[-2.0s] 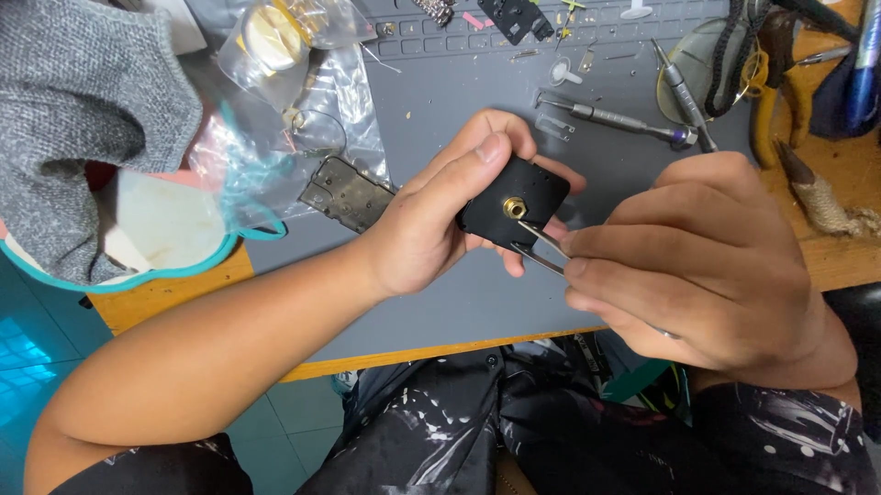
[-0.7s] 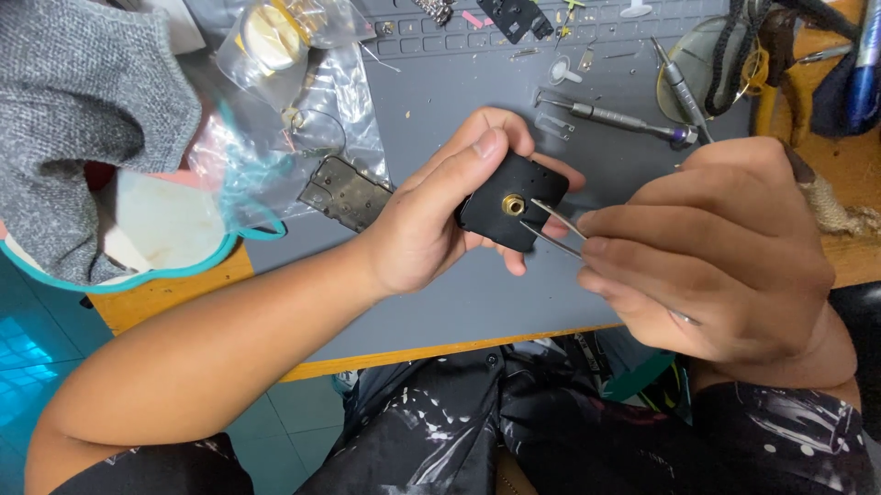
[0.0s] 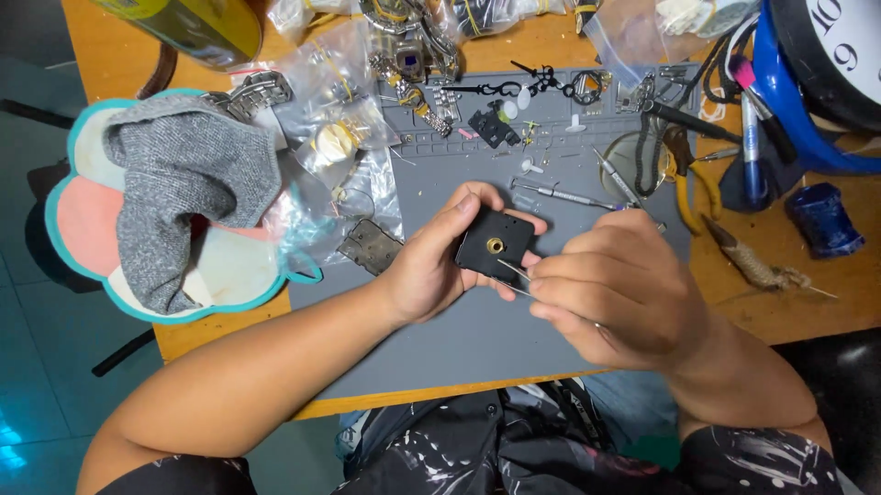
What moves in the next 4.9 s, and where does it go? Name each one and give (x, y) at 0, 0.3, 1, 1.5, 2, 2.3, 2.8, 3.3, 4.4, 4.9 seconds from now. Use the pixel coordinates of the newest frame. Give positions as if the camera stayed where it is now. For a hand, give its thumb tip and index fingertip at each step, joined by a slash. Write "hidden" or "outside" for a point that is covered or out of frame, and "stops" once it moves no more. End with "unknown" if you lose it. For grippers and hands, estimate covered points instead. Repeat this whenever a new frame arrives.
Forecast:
metal tweezers: (553, 298) (552, 284) (551, 298) (553, 287) (557, 276) (550, 289) (551, 283) (553, 275) stops
right hand: (538, 290)/(539, 290) (539, 280)/(541, 277) (536, 291)/(539, 289) (542, 287)/(544, 282) (545, 282)/(548, 270) (540, 287)/(541, 280) (534, 285)/(543, 276) (540, 279)/(544, 267) stops

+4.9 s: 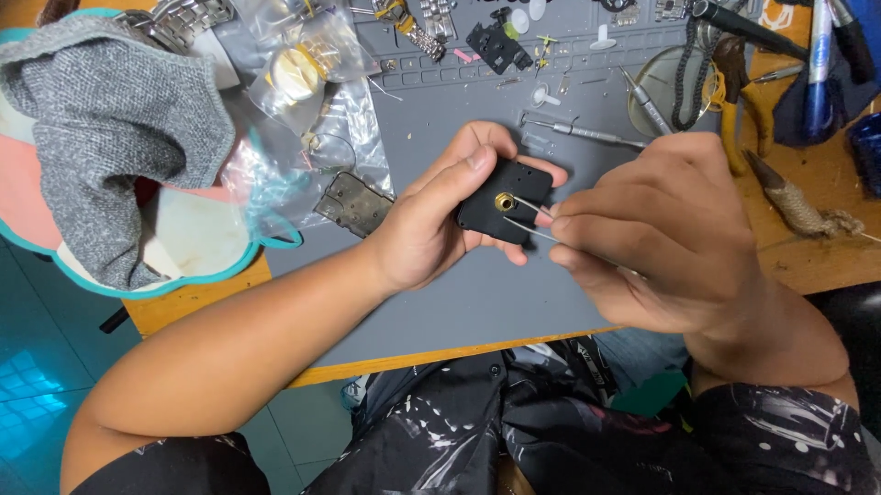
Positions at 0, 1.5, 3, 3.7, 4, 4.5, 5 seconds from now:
black square clock movement with brass shaft: (505, 199) (511, 177) (503, 191) stops
metal tweezers: (578, 242) (600, 213) (581, 259) (583, 254) (577, 259) (587, 240) (590, 242)
left hand: (489, 155)/(512, 161) (472, 142)/(531, 129) (477, 144)/(542, 150) (476, 142)/(542, 148) (477, 142)/(543, 150) stops
right hand: (559, 245)/(561, 233) (590, 217)/(590, 194) (562, 260)/(565, 237) (567, 262)/(567, 237) (562, 267)/(562, 242) (565, 258)/(567, 228) (568, 253)/(571, 229)

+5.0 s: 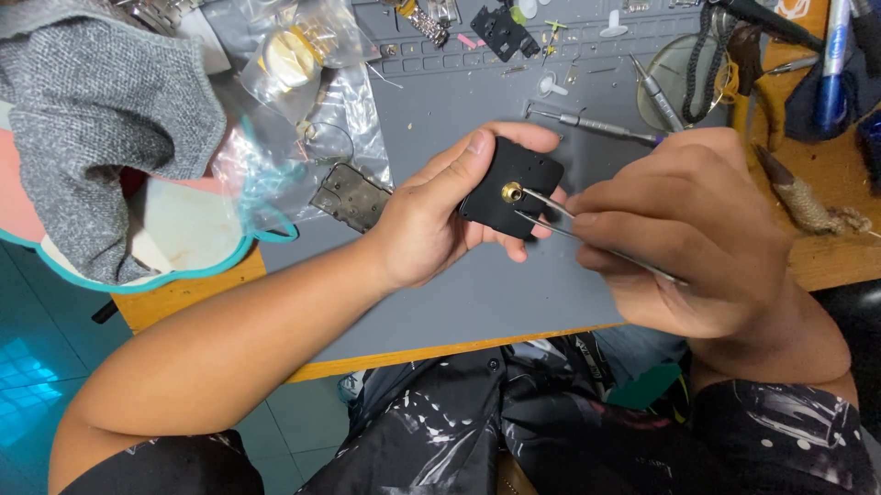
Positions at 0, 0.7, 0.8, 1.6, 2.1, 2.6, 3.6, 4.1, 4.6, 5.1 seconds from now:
black square clock movement with brass shaft: (511, 188) (507, 195) (508, 199) (510, 225) (511, 230) (512, 232) (501, 220) (501, 201) (501, 209) (499, 209)
metal tweezers: (602, 242) (595, 245) (592, 251) (603, 264) (592, 270) (589, 271) (605, 255) (574, 199) (577, 204) (560, 203)
left hand: (488, 139)/(551, 145) (493, 141)/(553, 160) (496, 144)/(552, 167) (523, 153)/(559, 223) (530, 161)/(553, 229) (531, 166)/(554, 228) (507, 162)/(558, 206) (496, 139)/(562, 154) (507, 149)/(543, 186) (502, 146)/(537, 188)
right hand: (578, 253)/(583, 228) (578, 257)/(575, 231) (572, 259)/(565, 235) (590, 261)/(569, 257) (571, 276)/(556, 266) (560, 269)/(557, 264) (567, 261)/(568, 237) (573, 197)/(558, 179) (556, 217)/(553, 196) (539, 221)/(539, 190)

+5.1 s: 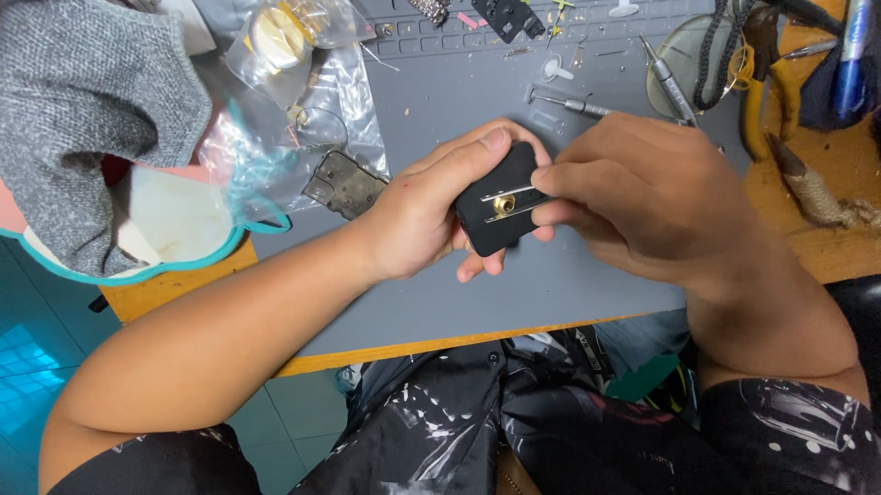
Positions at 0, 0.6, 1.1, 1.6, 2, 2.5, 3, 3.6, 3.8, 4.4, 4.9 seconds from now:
black square clock movement with brass shaft: (500, 199) (498, 201) (496, 198) (500, 201) (503, 206) (505, 209) (504, 209) (510, 211) (514, 213) (521, 217) (516, 230)
metal tweezers: (564, 194) (555, 197) (547, 196) (545, 201) (539, 207) (539, 216) (533, 217) (535, 225) (538, 227) (542, 235) (544, 244)
left hand: (504, 133)/(540, 178) (502, 136)/(533, 182) (500, 135)/(533, 178) (498, 136)/(536, 174) (509, 138)/(535, 188) (506, 140)/(543, 189) (507, 138)/(538, 195) (502, 150)/(548, 185) (498, 158)/(549, 181) (492, 192)/(548, 173) (489, 265)/(528, 181)
right hand: (542, 213)/(542, 180) (529, 221)/(536, 182) (532, 217)/(538, 180) (532, 208)/(540, 192) (529, 224)/(514, 199) (527, 232)/(517, 202) (521, 224)/(518, 207) (527, 225)/(521, 220) (532, 227)/(522, 223) (527, 226)/(533, 225) (541, 257)/(542, 227)

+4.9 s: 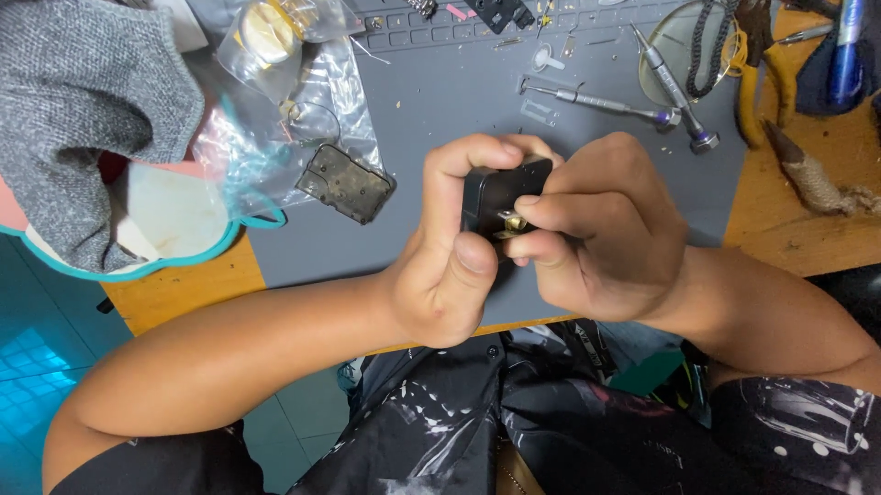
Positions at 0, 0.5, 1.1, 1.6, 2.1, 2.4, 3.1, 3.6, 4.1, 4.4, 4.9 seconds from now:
black square clock movement with brass shaft: (502, 210) (493, 229) (458, 150) (478, 170) (478, 143) (495, 133) (493, 142) (489, 149) (489, 153) (492, 156) (495, 164)
metal tweezers: (534, 228) (545, 246) (600, 147) (641, 98) (638, 112) (580, 155) (573, 158) (571, 165) (570, 168) stops
left hand: (473, 245)/(516, 162) (478, 295)/(495, 190) (422, 139)/(468, 78) (448, 96)/(534, 90) (440, 97)/(539, 77) (452, 101)/(527, 53) (444, 105)/(537, 69) (438, 100)/(542, 89) (443, 104)/(542, 94) (446, 104)/(547, 97) (452, 112)/(553, 110)
right hand: (531, 241)/(533, 210) (525, 263)/(525, 228) (561, 167)/(564, 110) (606, 75)/(614, 36) (587, 102)/(612, 63) (525, 159)/(541, 120) (517, 165)/(529, 126) (519, 164)/(530, 140) (517, 167)/(532, 147) (518, 169)/(533, 147) (527, 169)/(532, 154)

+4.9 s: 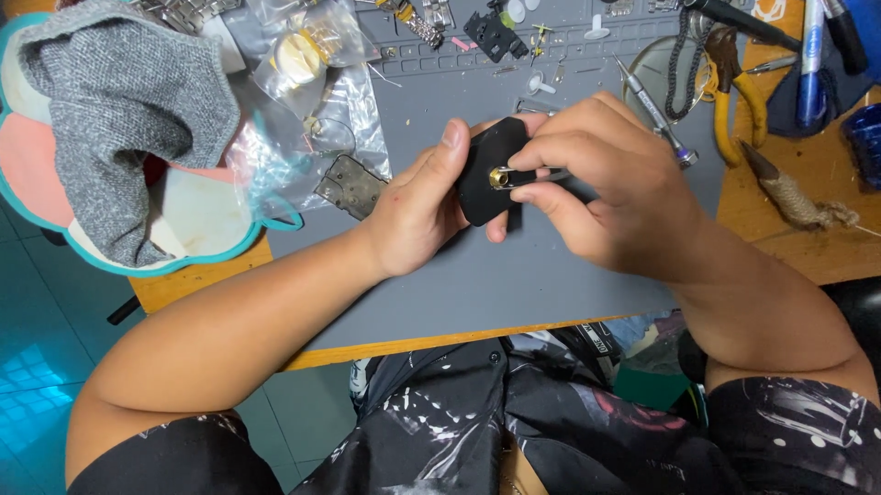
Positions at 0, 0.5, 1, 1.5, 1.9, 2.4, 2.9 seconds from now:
black square clock movement with brass shaft: (491, 172) (494, 181) (492, 193) (513, 159) (525, 168) (519, 180) (516, 190)
metal tweezers: (559, 180) (557, 184) (557, 193) (576, 162) (593, 174) (588, 183) (580, 195)
left hand: (455, 125)/(543, 127) (466, 122)/(548, 168) (474, 114)/(528, 164) (469, 134)/(544, 116) (504, 216)/(546, 113) (490, 194)/(545, 170) (486, 171)/(520, 228)
right hand: (521, 178)/(524, 163) (523, 184)/(519, 170) (524, 191)/(515, 179) (541, 165)/(536, 153) (553, 176)/(554, 159) (548, 179)/(550, 168) (545, 186)/(540, 179)

